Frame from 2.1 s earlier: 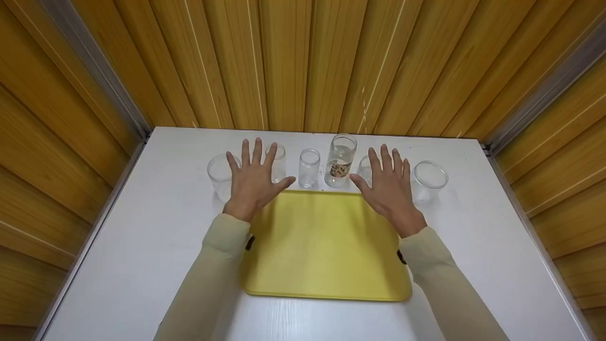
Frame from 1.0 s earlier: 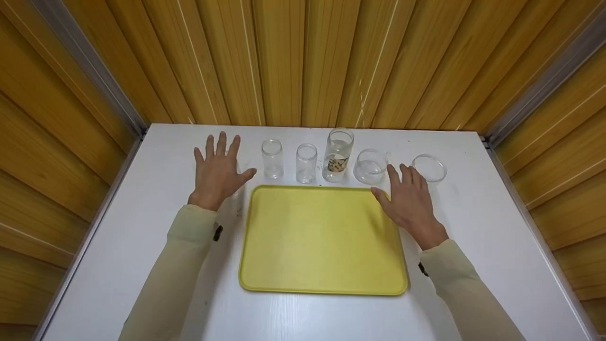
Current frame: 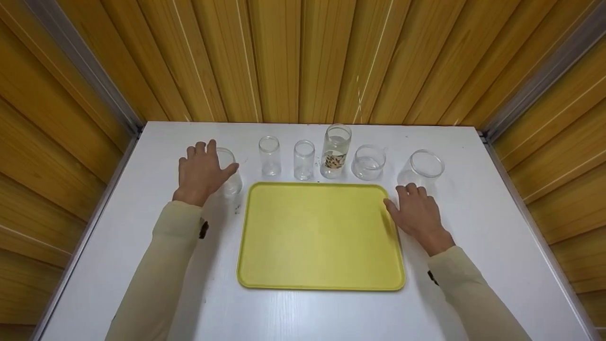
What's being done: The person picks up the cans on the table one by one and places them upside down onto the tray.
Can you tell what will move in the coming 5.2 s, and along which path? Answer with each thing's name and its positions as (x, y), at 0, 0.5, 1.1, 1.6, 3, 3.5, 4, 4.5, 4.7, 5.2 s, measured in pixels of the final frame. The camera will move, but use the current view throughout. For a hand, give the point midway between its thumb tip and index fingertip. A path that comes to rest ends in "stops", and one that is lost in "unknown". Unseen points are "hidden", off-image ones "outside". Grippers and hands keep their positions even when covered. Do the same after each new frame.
large clear jar: (224, 172) (224, 172) (224, 172) (226, 172) (229, 169) (231, 165) (240, 162) (247, 160) (254, 161) (271, 165)
left hand: (228, 156) (228, 161) (225, 162) (225, 161) (223, 162) (223, 160) (228, 157) (229, 157) (234, 159) (248, 165)
right hand: (400, 198) (401, 208) (400, 217) stops

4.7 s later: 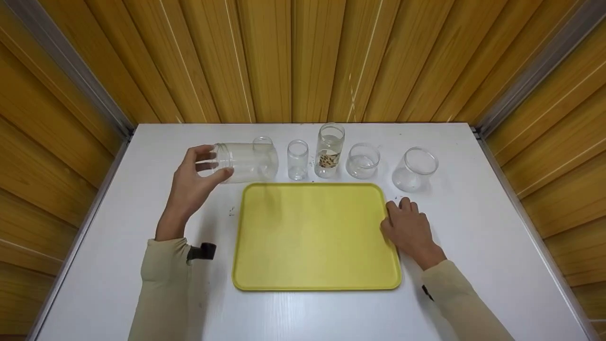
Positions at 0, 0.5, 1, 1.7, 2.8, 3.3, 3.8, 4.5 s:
large clear jar: (246, 163) (263, 166) (275, 169) (290, 176) (294, 180) (298, 180) stops
left hand: (226, 161) (240, 166) (250, 170) (266, 175) (269, 177) (273, 178) stops
right hand: (394, 220) (394, 219) (394, 219) (394, 218) (368, 183) (349, 179) (339, 179) (334, 179)

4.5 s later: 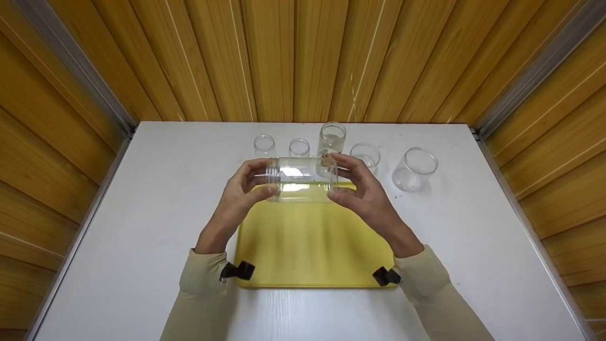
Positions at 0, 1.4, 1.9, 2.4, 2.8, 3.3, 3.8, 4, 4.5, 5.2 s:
large clear jar: (304, 179) (313, 176) (324, 175) (328, 176) (332, 178) (337, 179) (345, 181) (347, 182) (355, 186) (364, 189)
left hand: (278, 177) (274, 173) (259, 171) (252, 179) (251, 186) (250, 191) (247, 194) (246, 197) (247, 204) (247, 204)
right hand: (337, 177) (346, 174) (357, 172) (357, 173) (354, 175) (354, 175) (355, 176) (356, 177) (361, 180) (365, 181)

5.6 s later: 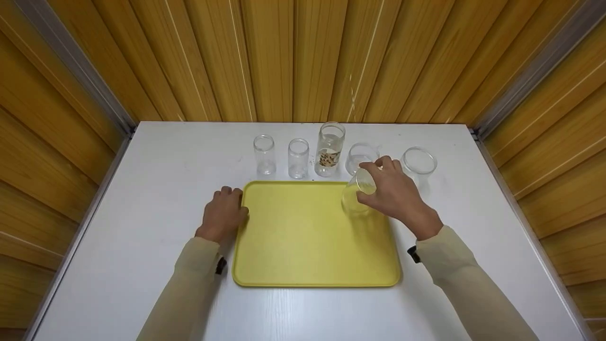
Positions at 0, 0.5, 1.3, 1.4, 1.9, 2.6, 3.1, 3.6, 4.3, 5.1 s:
right hand: (365, 182) (365, 184) (364, 186) (364, 186) (363, 185) (361, 185) (361, 182) (370, 170) (397, 161) (409, 155)

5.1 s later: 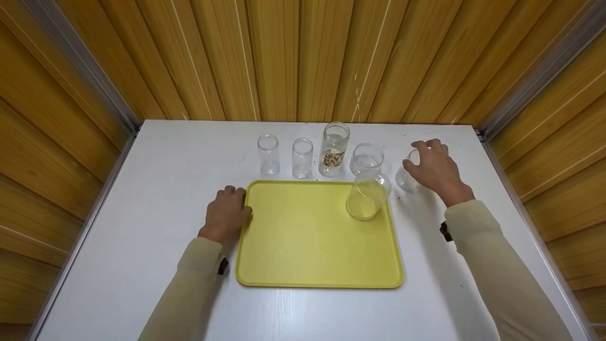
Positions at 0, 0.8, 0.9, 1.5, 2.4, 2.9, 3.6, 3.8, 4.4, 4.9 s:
large clear jar: (419, 170) (419, 170) (418, 170) (419, 169) (413, 167) (413, 162) (414, 155) (414, 152) (406, 150) (399, 150)
right hand: (414, 156) (419, 158) (418, 158) (419, 159) (418, 152) (419, 149) (426, 142) (427, 139) (425, 136) (421, 136)

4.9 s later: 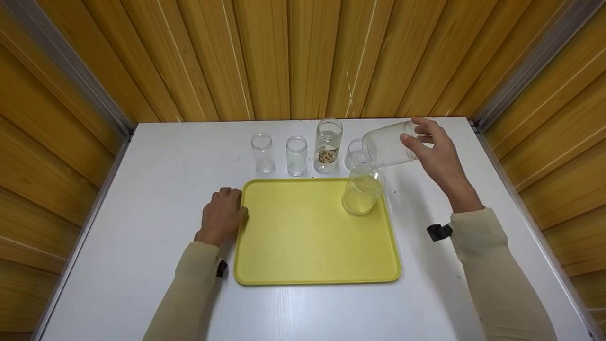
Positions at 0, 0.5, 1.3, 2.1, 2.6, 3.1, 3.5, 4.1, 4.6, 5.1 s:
large clear jar: (391, 144) (380, 146) (368, 154) (359, 162) (355, 165) (354, 166) stops
left hand: (246, 204) (246, 203) (246, 203) (246, 203) (248, 201) (253, 188) (269, 174) (294, 169) (315, 169) (324, 169)
right hand: (413, 129) (406, 130) (394, 140) (386, 149) (383, 152) stops

